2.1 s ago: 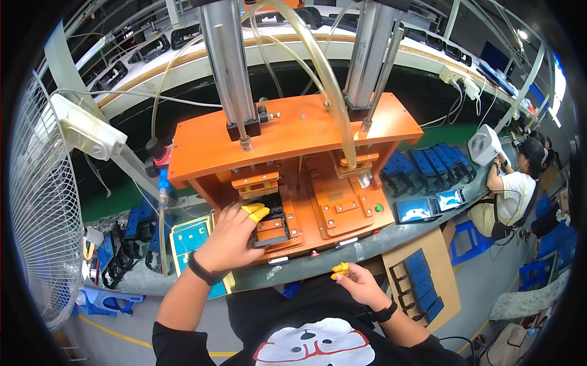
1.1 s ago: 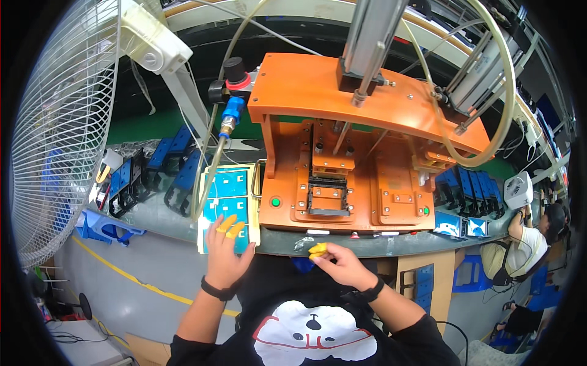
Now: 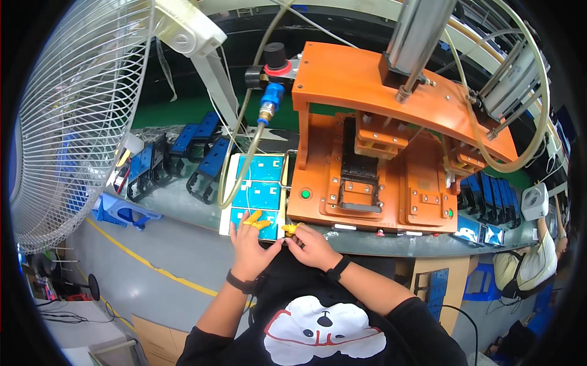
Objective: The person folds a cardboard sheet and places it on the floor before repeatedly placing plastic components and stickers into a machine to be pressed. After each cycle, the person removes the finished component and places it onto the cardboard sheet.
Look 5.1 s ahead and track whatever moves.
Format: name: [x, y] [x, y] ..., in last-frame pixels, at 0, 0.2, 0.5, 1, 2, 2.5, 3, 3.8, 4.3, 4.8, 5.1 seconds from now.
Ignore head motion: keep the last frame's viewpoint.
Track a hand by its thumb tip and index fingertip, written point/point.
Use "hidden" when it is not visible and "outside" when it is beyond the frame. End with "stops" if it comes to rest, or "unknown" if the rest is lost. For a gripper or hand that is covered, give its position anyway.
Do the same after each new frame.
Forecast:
black plastic component with handle: [360, 181] [360, 181] [360, 181] [360, 181] [466, 266] [485, 288] [453, 352] [423, 346] [430, 347] [426, 347] [425, 339]
blue sticker: [255, 224] [256, 224] [258, 224] [174, 200] [366, 177] [358, 152] [361, 159] stops
left hand: [279, 241]/[268, 224] [278, 241]/[266, 224] [272, 239]/[265, 225] [145, 200]/[142, 195] [335, 140]/[334, 127] [317, 119]/[321, 107] [309, 127]/[310, 106] [323, 168]/[322, 158] [313, 170]/[310, 154] [318, 176]/[318, 160] [283, 165]/[285, 148]
right hand: [289, 241]/[297, 240] [289, 242]/[296, 241] [287, 244]/[293, 240] [288, 249]/[292, 239] [494, 290]/[492, 282] [478, 320]/[477, 316] outside [395, 352]/[393, 354] [407, 340]/[406, 344] [401, 338]/[398, 342] [403, 339]/[398, 344]

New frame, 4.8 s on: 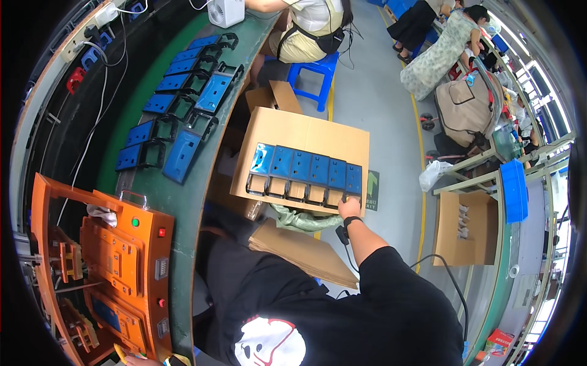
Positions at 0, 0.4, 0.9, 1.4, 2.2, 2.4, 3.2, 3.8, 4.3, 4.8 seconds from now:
black plastic component with handle: outside outside outside outside outside outside outside [126, 322] [126, 316] [136, 308]
left hand: [125, 356]/[119, 346] [133, 355]/[124, 347] outside outside outside outside [209, 365]/[206, 353] [204, 354]/[196, 347] [183, 365]/[179, 361] [165, 365]/[150, 362]
right hand: [340, 200]/[345, 202] [343, 196]/[350, 200] [267, 190]/[270, 194] [191, 262]/[192, 261] [183, 308]/[185, 303] [188, 346]/[183, 341] outside [140, 332]/[135, 332] [140, 340]/[123, 334] [200, 361]/[191, 358]

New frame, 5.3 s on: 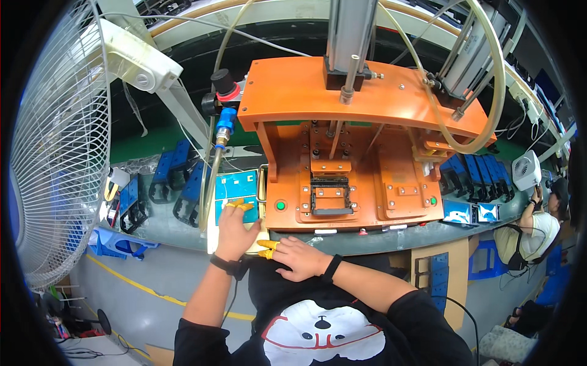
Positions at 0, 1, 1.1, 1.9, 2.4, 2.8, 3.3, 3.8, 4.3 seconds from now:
black plastic component with handle: [330, 194] [319, 184] [319, 182] [465, 221] [443, 190] [416, 166] [416, 160] stops
blue sticker: [236, 210] [191, 272] [203, 277] [310, 162] [304, 156] [332, 163] stops
left hand: [257, 222]/[248, 210] [169, 275]/[166, 262] [180, 282]/[177, 269] [292, 135]/[288, 121] [289, 133]/[285, 121] [297, 172]/[298, 148] [288, 184]/[287, 169] [281, 186]/[280, 174] [285, 189]/[286, 177]
right hand: [281, 271]/[275, 259] [326, 233]/[328, 220] [332, 223]/[335, 211] [482, 264]/[481, 258] [462, 222]/[459, 218] [438, 193]/[435, 192] [446, 182]/[448, 185] [435, 181]/[436, 180] [430, 183]/[435, 183]

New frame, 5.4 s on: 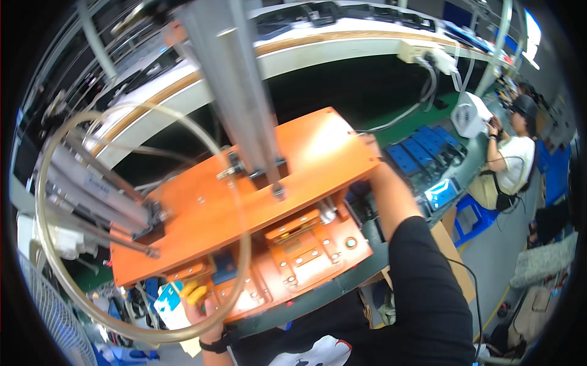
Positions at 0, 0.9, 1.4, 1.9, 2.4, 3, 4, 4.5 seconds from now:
black plastic component with handle: [365, 138] outside [201, 303] [210, 295] [222, 291] stops
blue sticker: hidden [160, 313] [160, 313] [160, 313] [160, 313] [169, 314] [179, 330] [216, 346]
yellow sticker backing sheet: [178, 318] [178, 318] [178, 318] [178, 318] [178, 318] [187, 330] [193, 339] [228, 348]
left hand: [206, 300]/[199, 288] [194, 306]/[188, 292] [208, 343]/[200, 334] [214, 332]/[200, 320] [233, 338]/[203, 318] [216, 357]/[205, 346] outside/[203, 364] [230, 364]/[221, 359]
right hand: [348, 148]/[348, 147] outside [235, 317]/[226, 311] [235, 320]/[222, 301] [251, 359]/[231, 345] [265, 351]/[260, 340] [216, 351]/[217, 347] [240, 365]/[240, 361]

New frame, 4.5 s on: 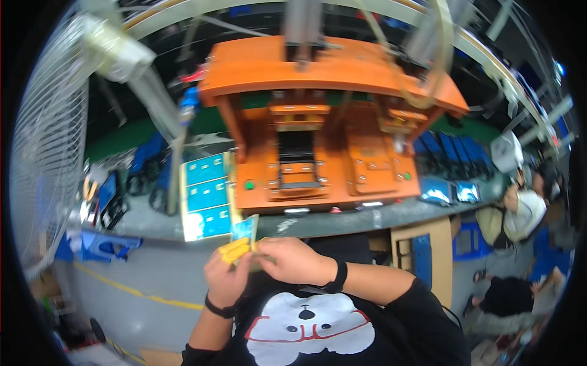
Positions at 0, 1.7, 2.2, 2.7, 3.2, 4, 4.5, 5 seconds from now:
black plastic component with handle: [296, 158] [296, 158] [291, 159] [437, 228] [457, 248] [445, 291] [426, 292] [439, 285]
blue sticker: [244, 229] [305, 247] [268, 232] [283, 162] [270, 137] [290, 137] stops
left hand: [247, 257]/[241, 246] [275, 250]/[275, 239] [244, 225]/[247, 212] [270, 131]/[270, 121] [257, 120]/[259, 108] [254, 163]/[248, 147] [248, 170]/[245, 149] [237, 171]/[233, 154]
right hand: [260, 260]/[262, 255] [389, 298]/[388, 300] [305, 190]/[310, 176] [475, 249]/[473, 237] [461, 279]/[459, 277] [446, 307]/[446, 307] [428, 308]/[427, 311] [460, 284]/[460, 284]

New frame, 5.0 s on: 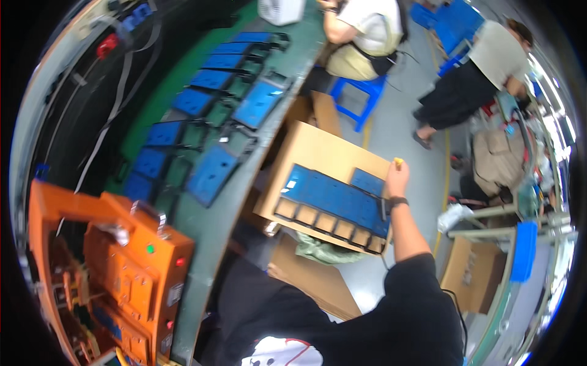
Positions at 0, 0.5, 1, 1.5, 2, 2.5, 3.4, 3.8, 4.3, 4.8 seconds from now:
black plastic component with handle: [120, 170] [120, 170] [123, 178] [134, 200] outside [119, 342] [124, 345] stops
left hand: [130, 357]/[120, 349] [136, 363]/[128, 350] outside/[123, 352] [139, 365]/[129, 349] [139, 363]/[130, 352] [139, 363]/[130, 351] outside/[149, 365] outside outside outside
right hand: [392, 163]/[393, 161] [137, 180]/[127, 169] [133, 165]/[133, 164] [155, 198]/[161, 185] outside [142, 345]/[127, 343] outside outside/[194, 362] outside/[185, 359] outside/[186, 365]

